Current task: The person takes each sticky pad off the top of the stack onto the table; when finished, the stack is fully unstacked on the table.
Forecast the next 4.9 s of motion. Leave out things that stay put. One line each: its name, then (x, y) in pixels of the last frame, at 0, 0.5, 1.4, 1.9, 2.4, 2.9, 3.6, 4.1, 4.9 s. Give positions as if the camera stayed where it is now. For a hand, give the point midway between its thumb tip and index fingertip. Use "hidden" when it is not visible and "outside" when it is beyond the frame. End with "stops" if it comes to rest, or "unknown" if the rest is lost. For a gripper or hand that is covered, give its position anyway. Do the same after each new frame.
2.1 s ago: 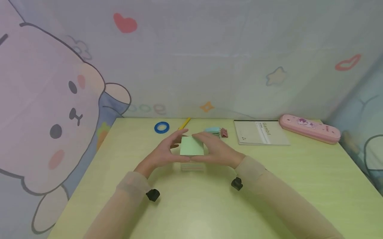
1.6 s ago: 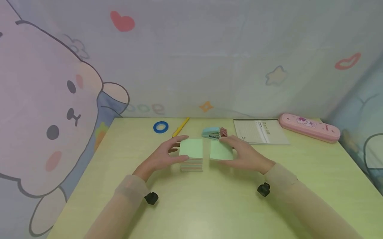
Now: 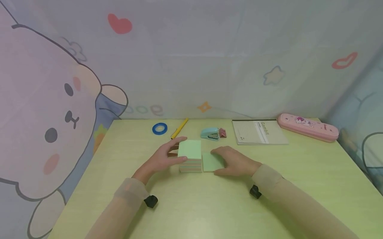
green sticky pad: (190, 149) (190, 149) (207, 149) (234, 156) (236, 160) stops
pink sticky pad: hidden hidden (190, 151) (190, 151) (190, 151) (190, 151) (190, 151) (195, 151) (253, 157)
right hand: (211, 159) (192, 146) (201, 148) (227, 153) (230, 157) (229, 158) (196, 149) (192, 150) (244, 153)

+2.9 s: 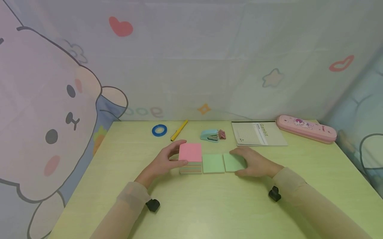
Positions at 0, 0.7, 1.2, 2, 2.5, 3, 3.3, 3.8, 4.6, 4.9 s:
pink sticky pad: (190, 152) (190, 152) (195, 152) (252, 158) (256, 162) stops
green sticky pad: hidden hidden (188, 154) (188, 154) (188, 154) (188, 154) (188, 154) (188, 154) (199, 155) (221, 156)
right hand: (229, 160) (196, 150) (191, 152) (244, 155) (250, 158) (247, 157) (234, 150) (197, 151) (195, 153) (215, 153)

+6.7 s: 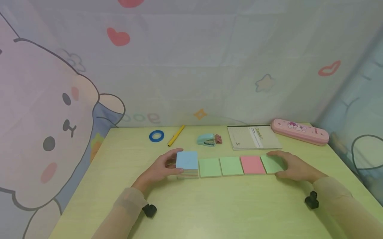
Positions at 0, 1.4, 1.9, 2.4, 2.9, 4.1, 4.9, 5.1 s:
blue sticky pad: (187, 160) (187, 160) (191, 160) (203, 168) (199, 190) (190, 192) stops
right hand: (265, 162) (190, 156) (193, 159) (204, 167) (200, 187) (196, 190) stops

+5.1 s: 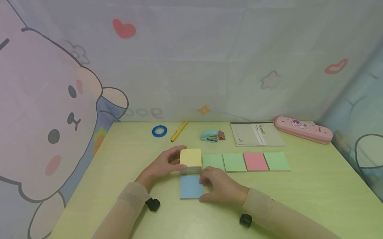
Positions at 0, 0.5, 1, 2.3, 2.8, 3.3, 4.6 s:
yellow sticky pad: (190, 157) (190, 157) (191, 158) (221, 175) (222, 189) (218, 186) (216, 186)
right hand: (198, 187) (201, 163) (189, 155) (219, 175) (221, 189) (220, 187) (218, 187)

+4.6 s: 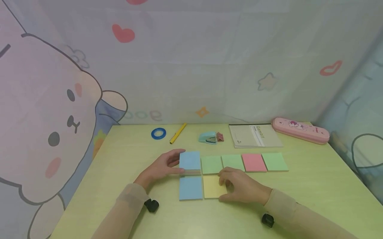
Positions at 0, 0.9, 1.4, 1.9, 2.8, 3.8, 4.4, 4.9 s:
blue sticky pad: (190, 160) (190, 160) (190, 160) (219, 162) (242, 188) (240, 186) stops
right hand: (216, 188) (195, 158) (188, 159) (215, 163) (239, 187) (234, 186) (234, 186) (231, 181)

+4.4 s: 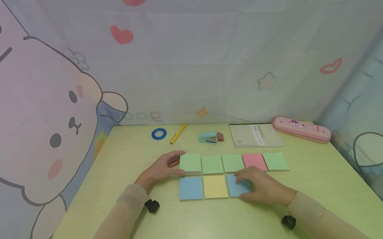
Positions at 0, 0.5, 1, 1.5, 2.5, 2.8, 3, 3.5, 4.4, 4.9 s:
green sticky pad: (190, 163) (190, 163) (190, 163) (190, 163) (246, 168) (261, 176) (265, 182) (265, 187) stops
right hand: (234, 186) (231, 180) (199, 160) (187, 160) (240, 169) (255, 177) (259, 182) (259, 187) (258, 184) (258, 181)

